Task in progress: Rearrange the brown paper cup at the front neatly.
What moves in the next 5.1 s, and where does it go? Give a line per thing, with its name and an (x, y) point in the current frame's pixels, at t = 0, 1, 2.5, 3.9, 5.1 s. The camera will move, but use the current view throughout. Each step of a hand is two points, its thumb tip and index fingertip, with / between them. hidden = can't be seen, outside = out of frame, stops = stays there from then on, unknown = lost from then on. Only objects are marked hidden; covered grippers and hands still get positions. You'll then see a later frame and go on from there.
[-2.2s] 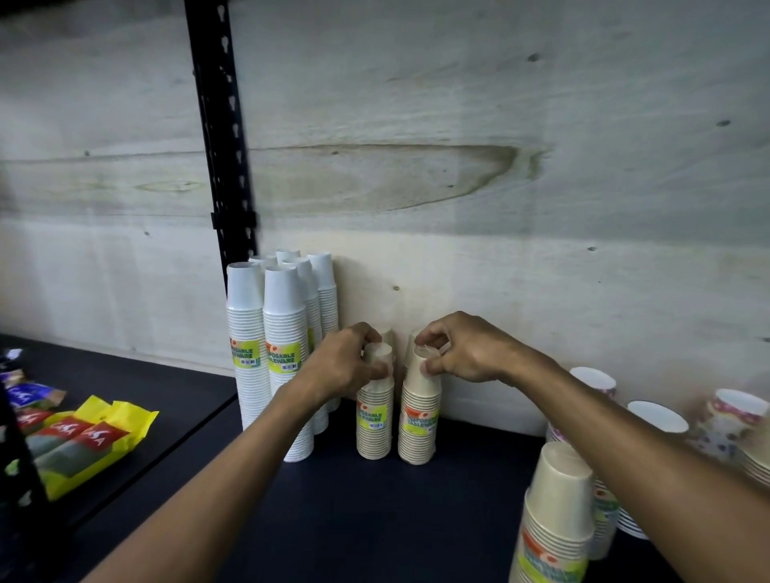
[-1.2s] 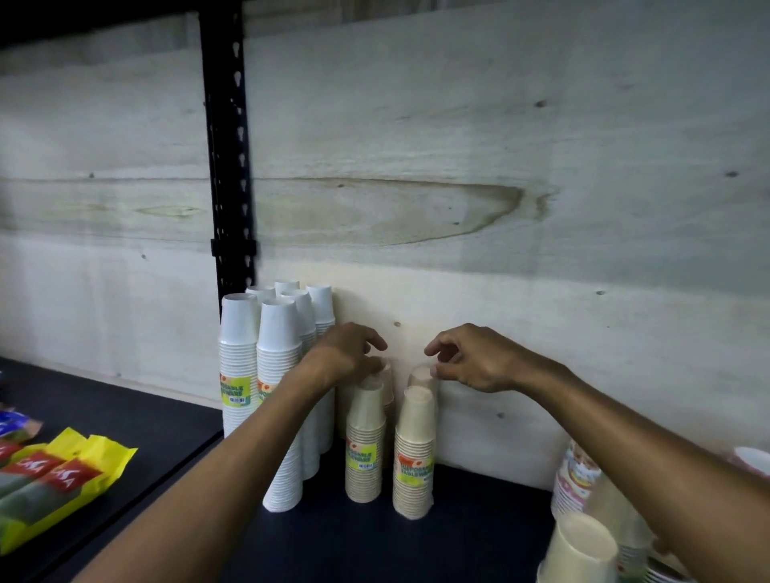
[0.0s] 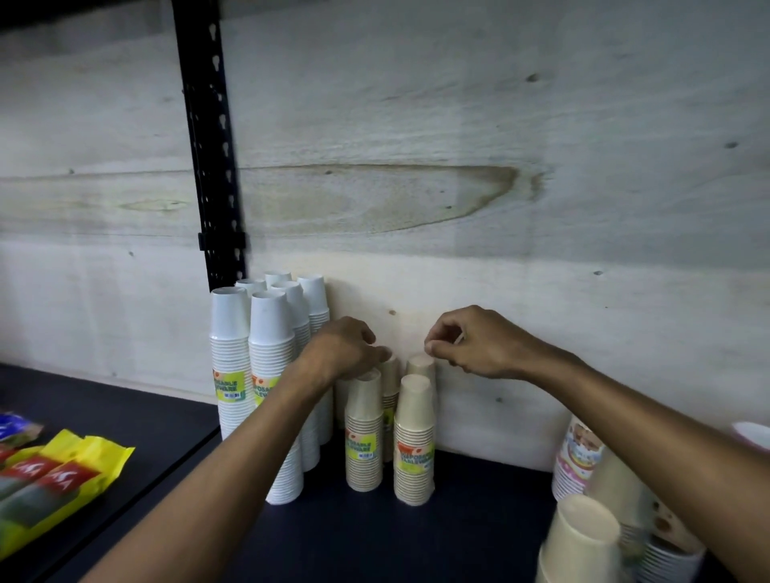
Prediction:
brown paper cup stack: (363, 433) (367, 434) (369, 438) (369, 438) (392, 444)
brown paper cup stack: (414, 441) (413, 443) (413, 444) (413, 444) (461, 466)
brown paper cup stack: (389, 403) (386, 375) (434, 413) (449, 422) (457, 374)
brown paper cup stack: (422, 368) (422, 368) (483, 425) (486, 426) (494, 379)
left hand: (392, 346)/(373, 337) (382, 393)/(371, 361) (443, 363)/(429, 358) (462, 365)/(456, 354) (400, 392)/(394, 368)
right hand: (425, 346)/(426, 347) (406, 394)/(414, 384) (490, 380)/(478, 367) (493, 379)/(495, 375) (459, 407)/(453, 391)

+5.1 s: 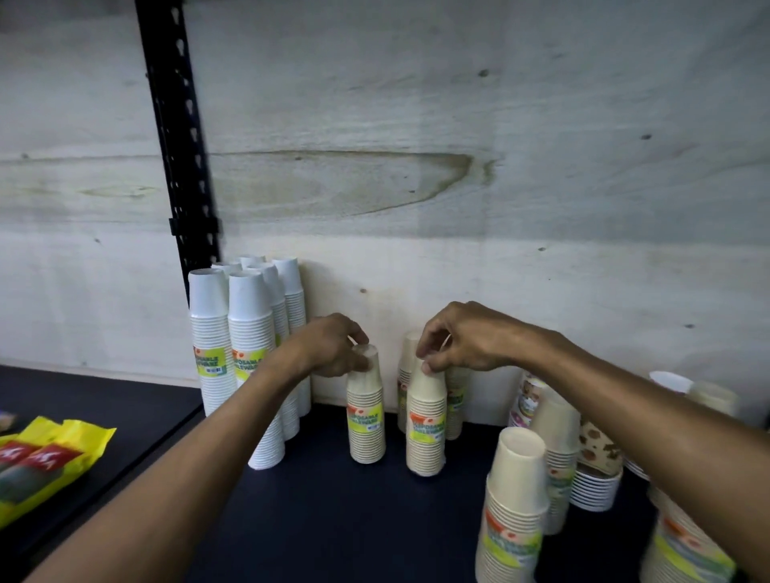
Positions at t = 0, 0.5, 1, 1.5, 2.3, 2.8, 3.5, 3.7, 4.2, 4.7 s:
brown paper cup stack: (366, 406) (412, 403) (414, 407) (419, 360) stops
brown paper cup stack: (426, 420) (454, 414) (453, 414) (457, 365) stops
brown paper cup stack: (513, 514) (513, 514) (513, 514) (513, 514) (442, 463) (411, 435) (410, 433) (410, 432) (411, 432) (416, 450)
brown paper cup stack: (555, 459) (555, 459) (555, 459) (555, 459) (527, 458) (462, 445) (455, 437) stops
left hand: (371, 360)/(366, 340) (418, 364)/(405, 340) (423, 369)/(415, 337) (518, 391)/(494, 379) (473, 445)/(444, 389) (436, 413)/(416, 357) (418, 469)/(403, 410) (417, 485)/(401, 429) (416, 483)/(400, 425) (406, 479)/(384, 434)
right hand: (423, 369)/(418, 356) (456, 370)/(449, 357) (452, 371)/(447, 355) (543, 412)/(539, 397) (524, 418)/(525, 396) (459, 408)/(461, 384) (450, 476)/(465, 427) (449, 492)/(462, 443) (449, 491)/(462, 448) (479, 478)/(490, 425)

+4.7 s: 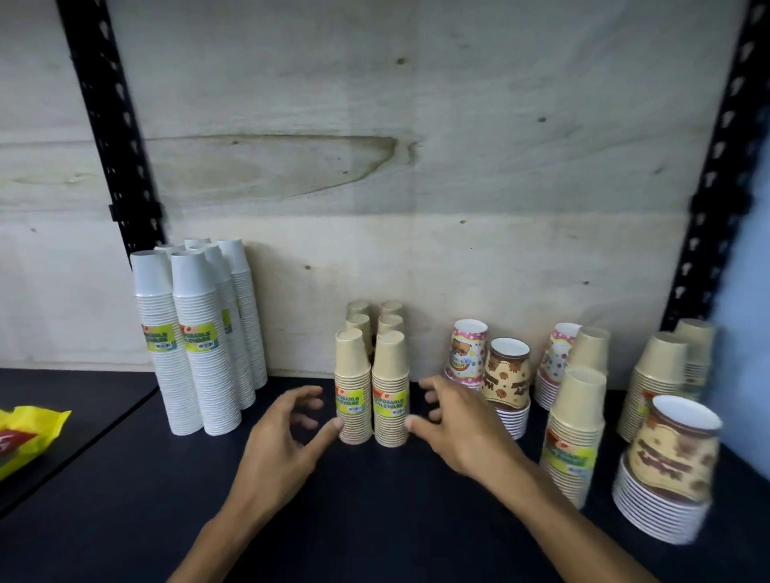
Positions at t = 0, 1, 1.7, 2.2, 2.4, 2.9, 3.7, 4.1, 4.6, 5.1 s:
brown paper cup stack: (573, 439) (577, 443) (532, 352) (362, 369) (338, 399) (311, 409) (323, 413) (325, 412) (332, 420) (391, 426)
brown paper cup stack: (653, 385) (683, 372) (747, 292) (512, 394) (417, 427) (411, 399) (414, 335) (413, 332) (438, 339) (438, 339)
left hand: (342, 423)/(323, 388) (622, 398)/(591, 366) (557, 298)/(532, 271) (379, 308)/(363, 273) (354, 347)/(340, 307) (330, 373)/(313, 344) (337, 378)/(321, 347) (338, 387)/(326, 344) (343, 398)/(332, 345) (403, 400)/(389, 348)
right hand: (404, 416)/(416, 374) (647, 355)/(652, 332) (677, 248)/(678, 218) (472, 290)/(473, 255) (411, 342)/(414, 312) (416, 353)/(420, 330) (418, 320)/(423, 300) (415, 318)/(419, 297) (435, 307)/(441, 288) (450, 389)/(446, 354)

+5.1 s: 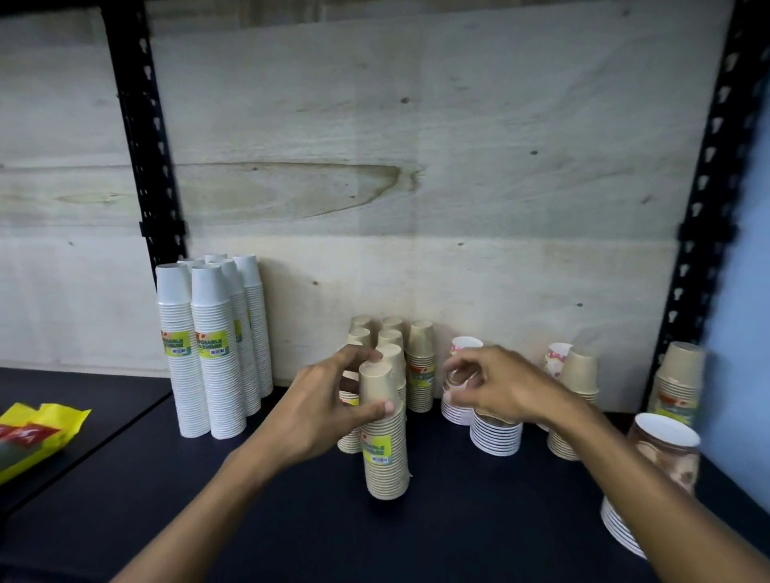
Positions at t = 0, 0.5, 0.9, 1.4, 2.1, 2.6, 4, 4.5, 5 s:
brown paper cup stack: (383, 430) (448, 425) (433, 379) (410, 370) (409, 377) (408, 384) stops
brown paper cup stack: (676, 387) (676, 387) (676, 387) (676, 387) (676, 387) (676, 387) (674, 390) (650, 299) (495, 326)
left hand: (395, 406)/(384, 358) (432, 419)/(413, 361) (374, 500)/(373, 468) (370, 503)/(370, 463) (370, 503)/(367, 468) (368, 503)/(366, 468) (371, 501)/(364, 472) stops
right hand: (441, 400)/(439, 368) (421, 462)/(426, 411) (429, 405)/(446, 378) (417, 402)/(430, 376) (419, 409)/(441, 383) (434, 411)/(449, 390) (665, 366)/(673, 345) (635, 256)/(643, 234) (488, 270)/(495, 246)

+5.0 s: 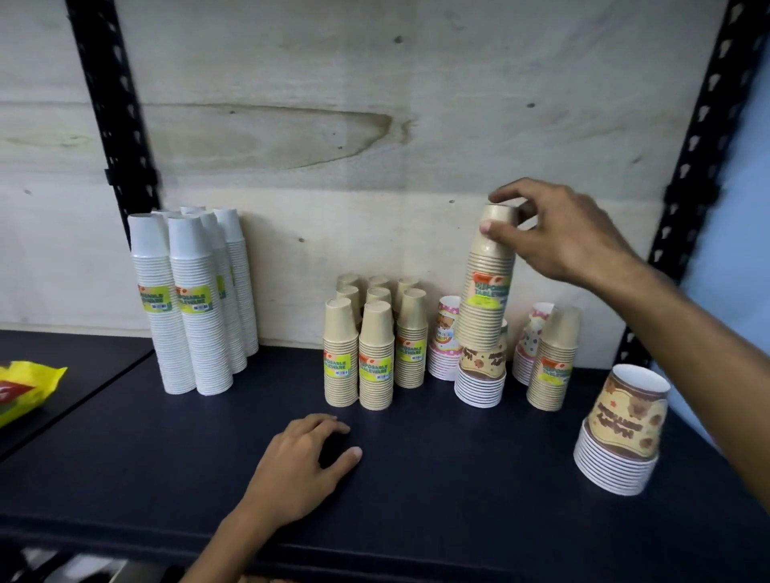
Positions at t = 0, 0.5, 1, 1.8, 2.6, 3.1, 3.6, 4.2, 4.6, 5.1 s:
brown paper cup stack: (487, 279) (420, 356) (412, 357) stops
brown paper cup stack: (553, 358) (553, 358) (553, 358) (553, 358) (553, 358) (562, 348) (457, 328) (363, 384) (367, 381) (366, 374)
left hand: (360, 449)/(352, 425) (358, 449)/(350, 425) (356, 445)/(348, 423) (350, 388)/(330, 359) (331, 420)/(317, 394) stops
right hand: (482, 223)/(490, 199) (413, 319)/(427, 293) (398, 339)/(425, 310) (403, 389)/(419, 357) (525, 295)/(544, 279) (550, 303)/(563, 283) (432, 270)/(456, 250) (340, 346)/(364, 313) (345, 412)/(382, 371) (350, 404)/(383, 369)

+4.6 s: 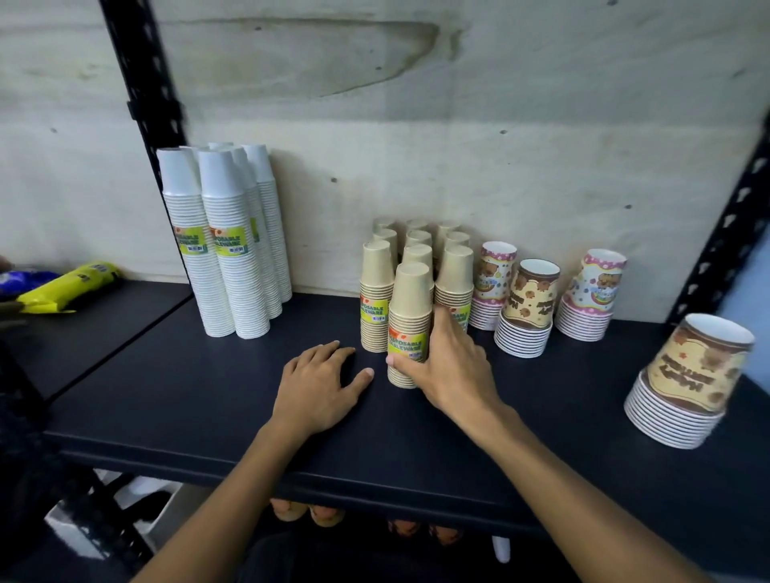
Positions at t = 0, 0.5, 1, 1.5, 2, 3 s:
brown bear-print birthday cup stack: (528, 308) (528, 308) (528, 308) (528, 308) (530, 307) (558, 332)
brown bear-print birthday cup stack: (687, 380) (687, 380) (687, 380) (687, 380) (666, 367) (623, 339)
left hand: (369, 369)/(352, 344) (369, 369)/(353, 344) (382, 417)/(365, 389) (556, 357)/(518, 307) (548, 345)/(498, 299) (573, 377)/(529, 311)
right hand: (387, 356)/(424, 317) (391, 348)/(425, 315) (443, 416)/(466, 371) (692, 388)/outside (630, 377)/(678, 350) (620, 356)/(638, 317)

